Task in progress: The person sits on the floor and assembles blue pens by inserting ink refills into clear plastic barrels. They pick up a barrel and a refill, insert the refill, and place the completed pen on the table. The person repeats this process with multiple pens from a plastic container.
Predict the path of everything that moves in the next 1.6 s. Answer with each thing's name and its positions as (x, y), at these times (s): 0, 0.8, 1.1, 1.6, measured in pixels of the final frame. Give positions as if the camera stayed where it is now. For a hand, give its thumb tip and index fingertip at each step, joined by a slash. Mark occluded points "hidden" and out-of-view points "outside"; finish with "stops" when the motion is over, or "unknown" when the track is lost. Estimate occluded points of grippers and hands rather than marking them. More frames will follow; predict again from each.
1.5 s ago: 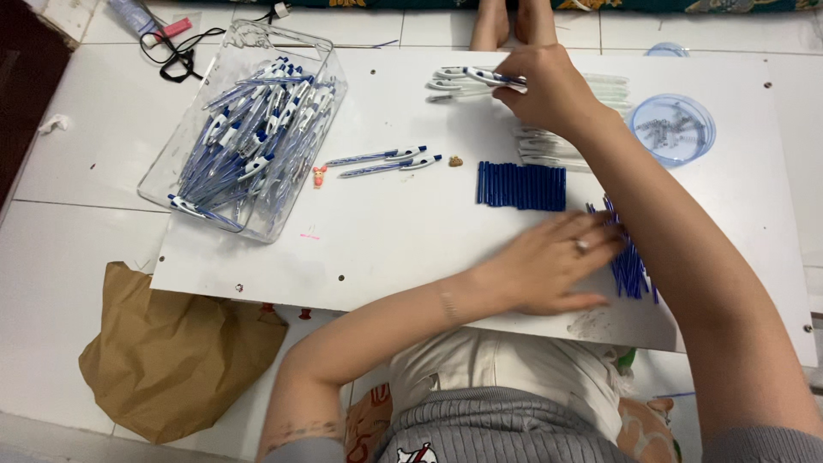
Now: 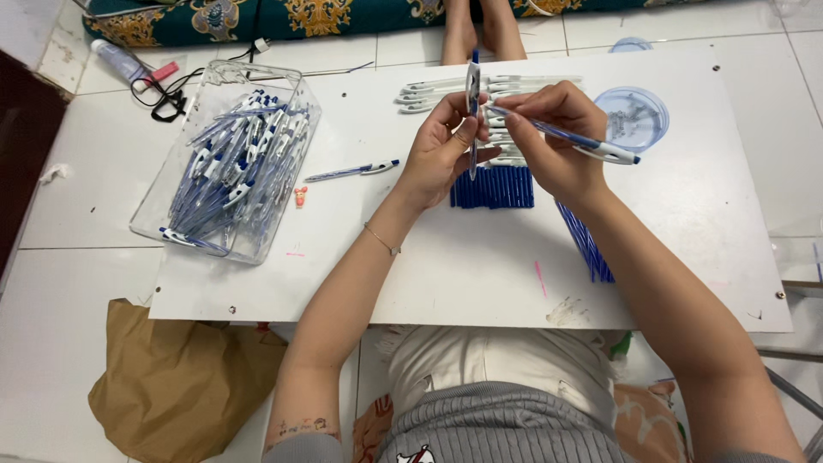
blue and white pen with clear barrel: (473, 113) (500, 133) (504, 139) (471, 119)
blue and white pen with clear barrel: (566, 135) (599, 100) (681, 69) (602, 91)
blue ink refill: hidden hidden (560, 91) (561, 155)
left hand: (478, 117)/(487, 97) (506, 142)/(507, 135) (502, 147)/(510, 144) (460, 133)/(488, 88)
right hand: (511, 114)/(524, 116) (531, 84)/(525, 68) (599, 37)/(607, 76) (553, 133)/(569, 153)

